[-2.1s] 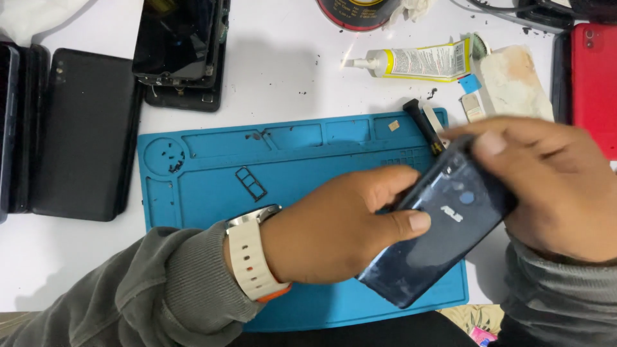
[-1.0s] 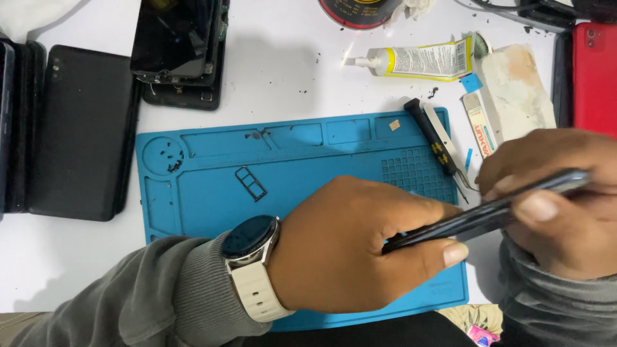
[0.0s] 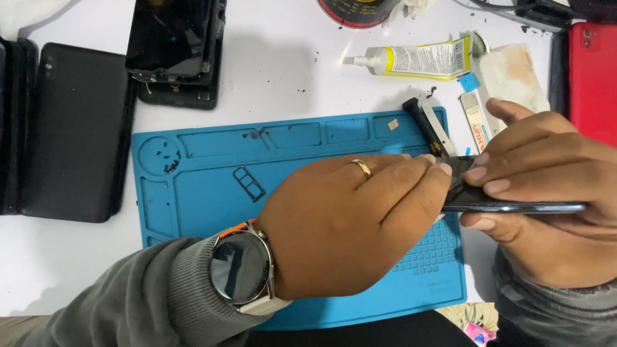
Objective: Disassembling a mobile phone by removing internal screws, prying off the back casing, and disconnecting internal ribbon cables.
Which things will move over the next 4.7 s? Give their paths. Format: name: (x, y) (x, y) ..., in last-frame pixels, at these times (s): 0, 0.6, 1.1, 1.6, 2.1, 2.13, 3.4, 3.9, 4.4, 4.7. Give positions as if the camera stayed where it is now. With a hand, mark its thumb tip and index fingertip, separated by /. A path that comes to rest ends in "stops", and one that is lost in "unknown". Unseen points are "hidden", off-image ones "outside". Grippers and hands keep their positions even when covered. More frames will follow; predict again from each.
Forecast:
dark blue ASUS smartphone: (482, 188) (491, 200) (469, 233) (448, 121) (443, 122) (444, 122) (407, 115) (390, 121) (395, 162) (392, 150)
left hand: (423, 201)/(440, 173) (436, 217)/(463, 187) (437, 301)/(453, 158) (436, 159)/(412, 72) (449, 167)/(418, 77) (440, 171)/(418, 79) (390, 139)/(381, 110) (402, 140)/(377, 117) (408, 160)/(417, 148) (413, 151)/(416, 157)
right hand: (464, 218)/(495, 191) (459, 237)/(516, 214) (504, 276)/(502, 274) (463, 176)/(451, 123) (441, 165)/(446, 154) (442, 164)/(447, 151) (398, 191)/(429, 224) (431, 181)/(438, 229) (412, 229)/(408, 202) (406, 234)/(407, 185)

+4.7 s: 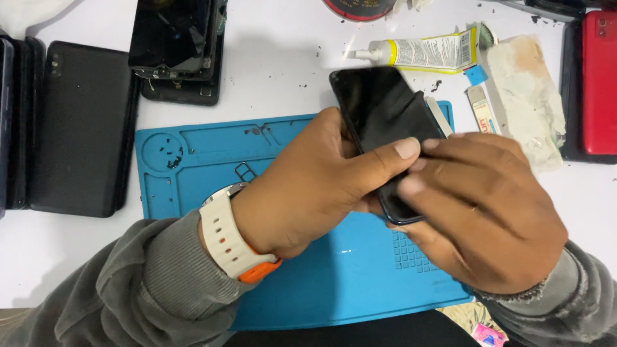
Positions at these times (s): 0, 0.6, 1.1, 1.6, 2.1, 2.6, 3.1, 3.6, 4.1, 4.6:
dark blue ASUS smartphone: (395, 145) (407, 152) (412, 156) (417, 151) (421, 148) (435, 145) (444, 153) (468, 148) (475, 136) (433, 164)
left hand: (417, 145)/(421, 152) (415, 176)/(431, 166) (418, 187)/(424, 174) (378, 142)/(403, 123) (408, 168)/(406, 124) (423, 182)/(416, 150) (428, 202)/(432, 159) (418, 183)/(427, 152) (403, 170)/(414, 130) (452, 237)/(458, 229)
right hand: (410, 230)/(411, 181) (453, 235)/(446, 188) (429, 239)/(459, 181) (468, 212)/(478, 185) (434, 184)/(448, 168) (454, 178)/(492, 137) (448, 187)/(493, 165) (510, 174)/(541, 151) (542, 146)/(560, 119) (478, 175)/(450, 148)

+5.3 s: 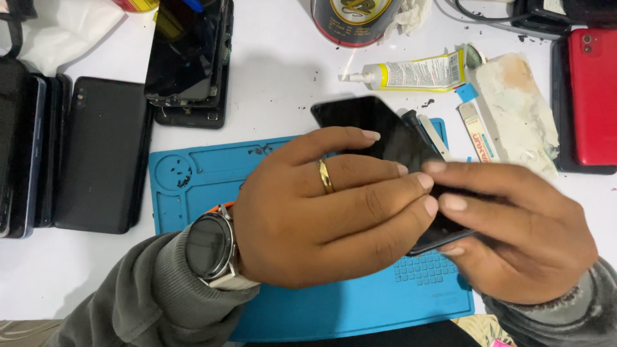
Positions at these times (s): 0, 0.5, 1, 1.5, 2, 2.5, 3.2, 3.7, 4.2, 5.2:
dark blue ASUS smartphone: (400, 169) (451, 156) (426, 153) (428, 163) (432, 172) (441, 150) (441, 147) (296, 62) (299, 85) (331, 117)
black SIM card tray: (247, 190) (247, 190) (247, 190) (247, 190) (247, 190) (247, 190) (247, 190) (247, 190) (283, 224) (297, 254)
left hand: (412, 209)/(421, 207) (374, 146)/(391, 140) (378, 160)/(398, 154) (395, 177)/(405, 170) (406, 192)/(409, 188) (401, 195)/(403, 184) (360, 142)/(403, 108) (238, 32)/(229, 43) (247, 50)/(237, 64) (276, 55)/(304, 72)
right hand: (450, 244)/(444, 198) (543, 176)/(534, 126) (450, 181)/(473, 164) (438, 193)/(468, 173) (446, 196)/(471, 175) (478, 175)/(496, 146) (500, 181)/(529, 149) (299, 289)/(272, 227) (280, 251)/(302, 236) (325, 257)/(306, 259)

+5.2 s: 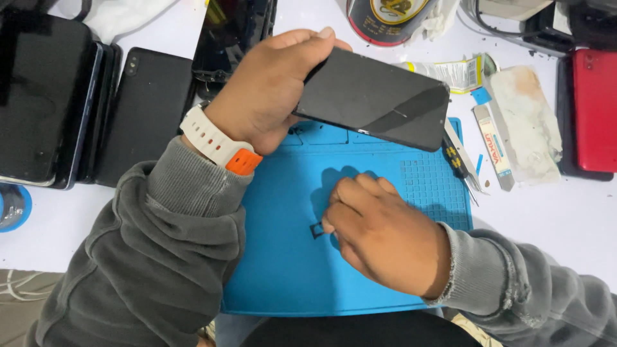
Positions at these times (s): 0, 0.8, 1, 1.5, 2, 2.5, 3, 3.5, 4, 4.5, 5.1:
dark blue ASUS smartphone: (371, 96) (385, 103) (392, 124) (382, 144) (383, 138) (385, 138) (383, 143) (376, 145) (382, 131) (380, 111) (282, 83)
black SIM card tray: (321, 228) (478, 186) (480, 146) (477, 175) (461, 193) (481, 178) (458, 211) (440, 198) hidden hidden hidden
left hand: (332, 34)/(350, 54) (368, 50)/(366, 64) (378, 81)/(373, 91) (374, 62)/(370, 109) (372, 61)/(375, 109) (373, 57)/(376, 108) (374, 57)/(373, 113) (379, 64)/(371, 119) (362, 30)/(365, 80) (342, 10)/(355, 56) (188, 42)/(231, 73)
right hand: (348, 232)/(331, 231) (505, 191)/(490, 196) (503, 139)/(506, 119) (492, 170)/(514, 153) (471, 188)/(493, 179) (501, 200)/(493, 188) (516, 251)/(469, 209) (476, 191)/(446, 200) (436, 202)/(462, 149) (469, 162)/(477, 106) (418, 120)/(416, 122)

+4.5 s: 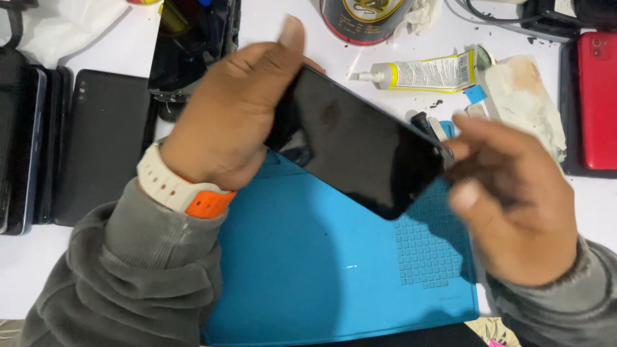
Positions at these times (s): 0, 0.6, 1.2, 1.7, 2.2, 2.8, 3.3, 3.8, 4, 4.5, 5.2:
dark blue ASUS smartphone: (352, 141) (245, 110) outside (66, 160) (81, 153) (86, 162) stops
detached phone display panel: (190, 43) (190, 43) (190, 43) (190, 43) (190, 43) (190, 43) (223, 20) (290, 124) (327, 195) (352, 220) (299, 216)
left hand: (295, 31)/(321, 77) (119, 80)/(187, 99) outside (16, 211)/(28, 192) (143, 213)/(72, 193) (259, 61)/(136, 7) (248, 51)/(183, 33) (318, 158)/(256, 141) (347, 230)/(278, 178) (385, 245)/(313, 203) (297, 253)/(288, 186)
right hand: (457, 189)/(466, 121) (406, 129)/(403, 131) (431, 121)/(426, 124) (431, 121)/(423, 124) (430, 119)/(422, 122) stops

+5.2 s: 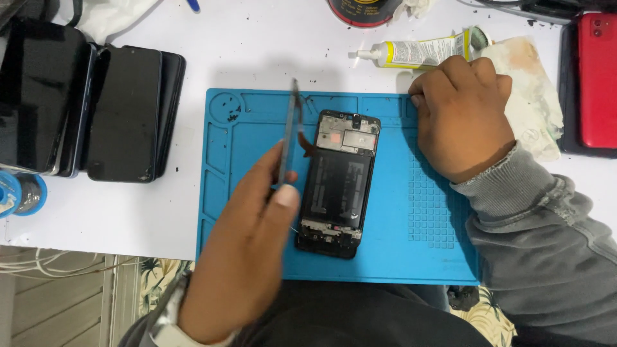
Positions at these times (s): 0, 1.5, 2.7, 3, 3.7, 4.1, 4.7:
detached phone display panel: (288, 145) (427, 186) (418, 180) (415, 186) stops
black and silver phone midframe: (338, 177) (328, 169) (256, 153) (258, 147) (260, 152) stops
silver Samsung battery: hidden hidden (334, 206) (334, 206) (334, 206) (343, 203) (373, 188)
left hand: (289, 186)/(288, 141) (361, 198)/(295, 138) (286, 175)/(220, 128) (287, 170)/(236, 124) (373, 224)/(302, 155) (365, 213)/(311, 157) (377, 190)/(345, 142)
right hand: (425, 95)/(422, 95) (442, 135)/(426, 118) (385, 250)/(410, 240) (391, 179)/(417, 180) (392, 166)/(407, 164) (390, 170)/(398, 156) (400, 164)/(385, 129)

